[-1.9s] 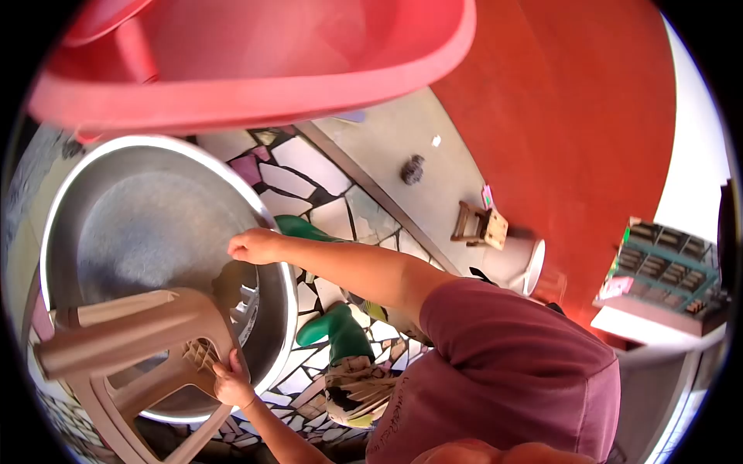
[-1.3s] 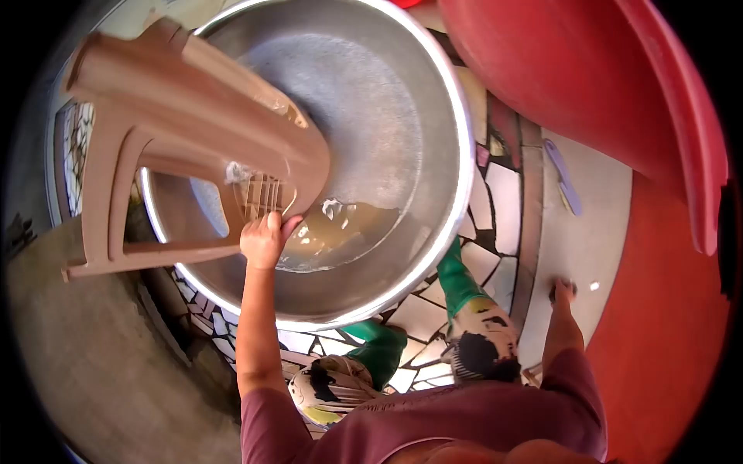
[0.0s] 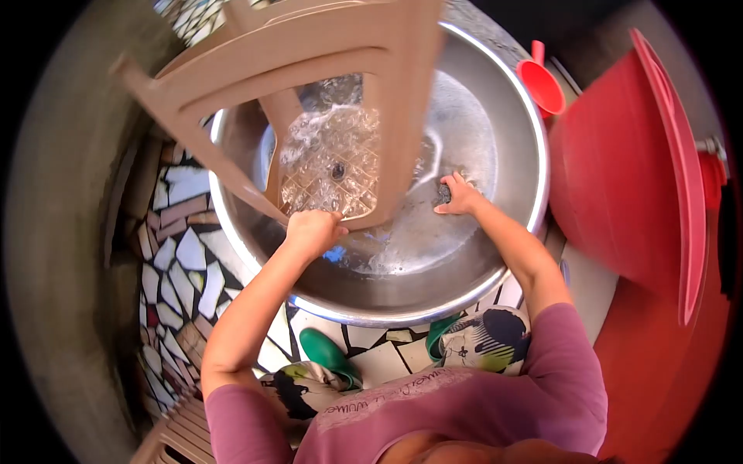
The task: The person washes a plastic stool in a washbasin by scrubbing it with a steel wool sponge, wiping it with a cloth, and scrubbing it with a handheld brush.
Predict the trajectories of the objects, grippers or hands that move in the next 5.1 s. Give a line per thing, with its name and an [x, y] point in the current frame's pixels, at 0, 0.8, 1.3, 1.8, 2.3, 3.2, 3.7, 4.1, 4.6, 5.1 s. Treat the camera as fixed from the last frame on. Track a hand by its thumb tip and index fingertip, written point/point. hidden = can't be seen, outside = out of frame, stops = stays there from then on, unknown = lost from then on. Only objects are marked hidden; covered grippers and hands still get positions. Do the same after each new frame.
beige plastic stool: [308, 104] [361, 192] [377, 197] [377, 206] [372, 205] [400, 155] [416, 132] [413, 124] [382, 107] [356, 107]
gray steel wool sponge: [447, 191] [353, 227] [373, 224] [423, 211] [429, 219] [466, 214] [434, 240] [520, 167] [424, 20] outside
left hand: [346, 230]/[336, 221] [342, 291]/[335, 284] [343, 299]/[330, 294] [365, 306]/[336, 297] [385, 307]/[361, 298] [340, 214]/[302, 205] [386, 212]/[358, 147] [363, 181]/[347, 115] [317, 128]/[290, 91] [284, 131]/[281, 117]
right hand: [441, 210]/[443, 182] [367, 240]/[340, 231] [373, 232]/[363, 216] [432, 207]/[428, 200] [440, 221]/[442, 205] [451, 210]/[455, 201] [430, 247]/[421, 235] [382, 191]/[390, 151] [355, 52]/[367, 35] [342, 12]/[358, 6]

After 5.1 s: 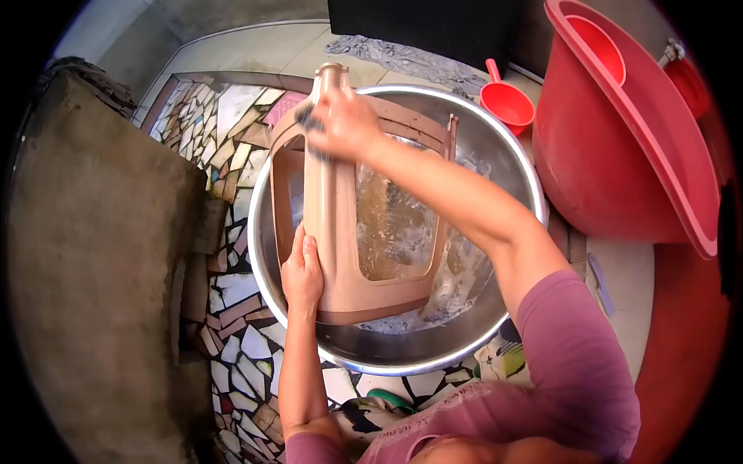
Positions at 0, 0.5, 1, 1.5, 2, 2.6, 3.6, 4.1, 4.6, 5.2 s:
beige plastic stool: [354, 203] [354, 211] [381, 212] [381, 214] [376, 217] [384, 227] [379, 224] [380, 231] [376, 229] [374, 228]
gray steel wool sponge: [317, 128] [367, 173] [440, 147] [453, 158] [466, 187] [397, 131] [406, 130] [421, 164] [416, 155] [478, 242]
left hand: [307, 238]/[302, 226] [346, 247]/[350, 250] [395, 260]/[390, 266] [359, 263]/[348, 271] [449, 214]/[435, 230] [458, 244]/[437, 256] [455, 244]/[433, 257] [457, 245]/[439, 258] [446, 238]/[436, 254] [441, 233]/[432, 250]
right hand: [314, 134]/[324, 122] [360, 167]/[368, 146] [432, 156]/[446, 137] [453, 156]/[444, 134] [466, 195]/[463, 185] [394, 131]/[397, 126] [403, 129]/[396, 111] [415, 156]/[421, 151] [410, 149]/[420, 144] [473, 232]/[483, 228]

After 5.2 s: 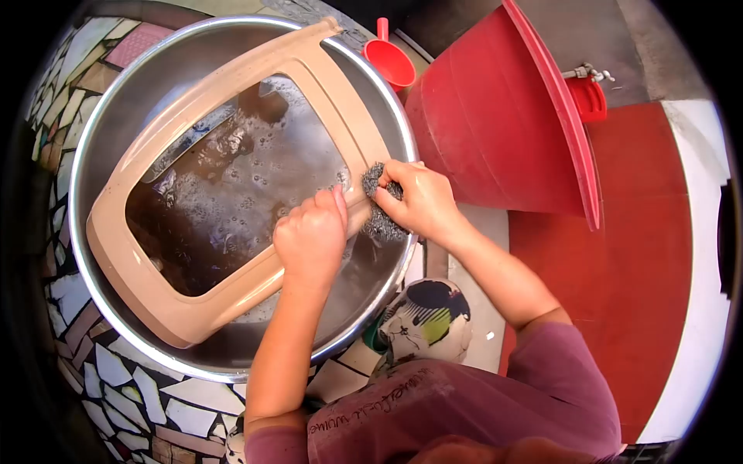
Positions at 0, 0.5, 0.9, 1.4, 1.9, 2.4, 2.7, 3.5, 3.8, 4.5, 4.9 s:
beige plastic stool: [241, 186] [248, 195] [232, 184] [224, 197] [236, 189] [251, 175] [242, 168] [209, 222] [203, 225] [206, 202] [204, 195]
gray steel wool sponge: [382, 202] [301, 65] [284, 44] [269, 51] [317, 47] [313, 40] [285, 25] [109, 223] [108, 208] [123, 285] [100, 263]
left hand: [336, 191]/[323, 213] [351, 203]/[335, 221] [128, 202]/[69, 191] [136, 230]/[94, 206] [141, 230]/[101, 205] [139, 225]/[103, 198] [144, 224]/[105, 203] [151, 250]/[77, 259] [150, 252]/[75, 262] [80, 287]/[97, 226] [79, 281]/[96, 220]
right hand: [377, 190]/[388, 185] [297, 45]/[305, 42] [282, 33]/[285, 27] [260, 51]/[269, 51] [309, 39]/[312, 40] [308, 36]/[302, 36] [293, 28]/[297, 24] [103, 249]/[99, 245] [109, 200]/[111, 198] [130, 285]/[129, 270] [109, 263]/[112, 253]

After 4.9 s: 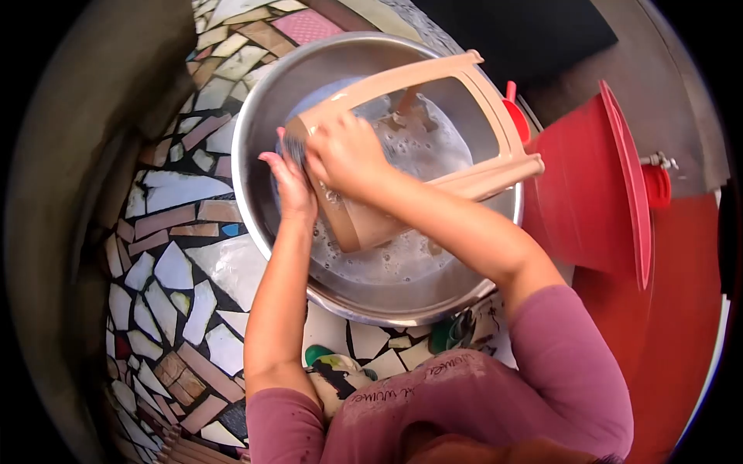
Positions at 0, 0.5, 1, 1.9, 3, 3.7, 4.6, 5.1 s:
beige plastic stool: [404, 153] [433, 146] [446, 152] [464, 159] [446, 156] [408, 154] [386, 163] [386, 170]
gray steel wool sponge: [302, 151] [403, 220] [523, 163] [541, 179] [486, 182] [431, 93] [404, 269] [394, 255]
left hand: [258, 155]/[285, 128] [402, 173]/[390, 172] [419, 200]/[408, 183] [479, 195]/[465, 167] [436, 178]/[412, 191] [350, 95]/[338, 125] [315, 127]/[319, 148] [331, 129]/[330, 154]
right hand: [313, 155]/[319, 150] [385, 256]/[389, 251] [521, 172]/[525, 169] [527, 165]/[530, 165] [485, 176]/[488, 180] [425, 83]/[427, 82] [410, 271]/[414, 268] [394, 253]/[399, 246]

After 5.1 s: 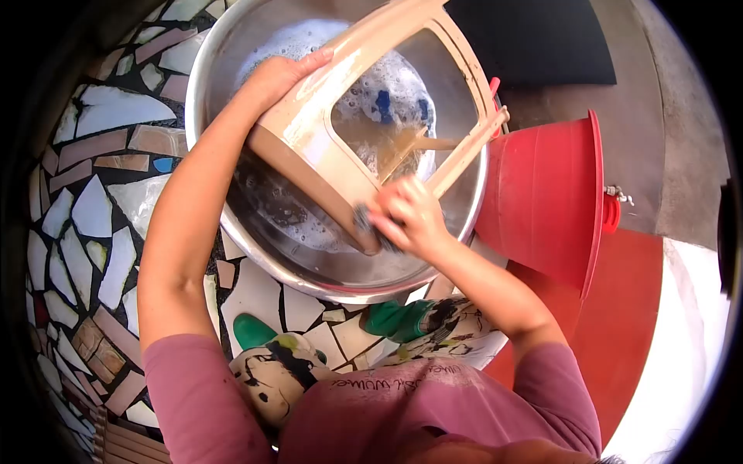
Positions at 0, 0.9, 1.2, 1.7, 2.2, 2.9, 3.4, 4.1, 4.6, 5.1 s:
beige plastic stool: [377, 122] [378, 128] [374, 124] [368, 118] [375, 106] [384, 128] [387, 130] [366, 123] [335, 120] [335, 120]
gray steel wool sponge: [374, 223] [331, 159] [366, 226] [273, 130] [293, 192] [377, 82] [380, 72] [440, 190] [406, 174] [419, 169]
left hand: [332, 56]/[312, 89] [327, 63]/[304, 91] [311, 65]/[303, 97] [311, 81]/[319, 97] [293, 57]/[326, 115] [318, 80]/[328, 117] [314, 96]/[315, 106] [337, 63]/[318, 53] [364, 125]/[345, 120] [351, 135]/[341, 144]
right hand: [374, 219]/[382, 212] [327, 146]/[337, 140] [359, 214]/[366, 209] [279, 126]/[289, 122] [306, 183]/[311, 178] [377, 77]/[382, 74] [383, 73]/[390, 76] [449, 167]/[447, 169] [389, 178]/[395, 170] [412, 165]/[408, 165]

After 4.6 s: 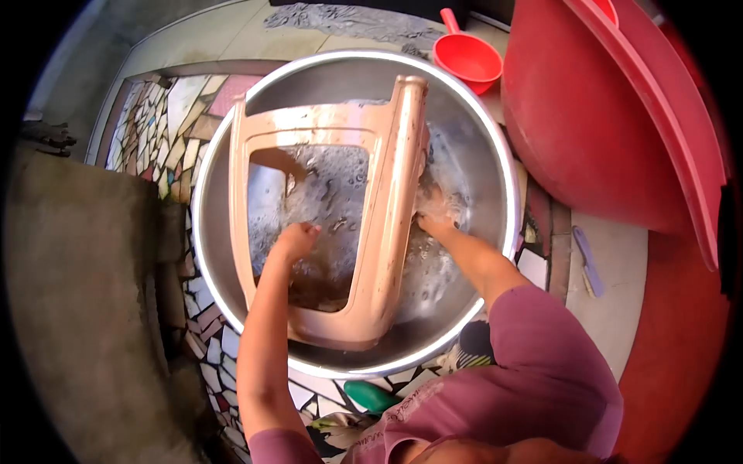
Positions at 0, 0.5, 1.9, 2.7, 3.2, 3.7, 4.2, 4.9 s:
beige plastic stool: [325, 220] [325, 220] [306, 239] [310, 229] [314, 224] [315, 226] [303, 234] [300, 226]
gray steel wool sponge: [437, 200] [440, 189] [379, 223] [403, 114] [401, 129] [408, 152] [380, 158] [271, 144]
left hand: [316, 228]/[310, 230] [339, 222]/[341, 232] [339, 297]/[329, 309] [354, 306]/[338, 316] [360, 310]/[340, 318] [363, 312]/[343, 319] [355, 318]/[336, 323] [354, 315]/[334, 318]
right hand: [419, 217]/[423, 202] [426, 193]/[427, 193] [368, 250]/[378, 240] [396, 114]/[411, 92] [395, 136]/[402, 120] [401, 153]/[411, 132] [380, 173]/[377, 149] [294, 156]/[281, 143]

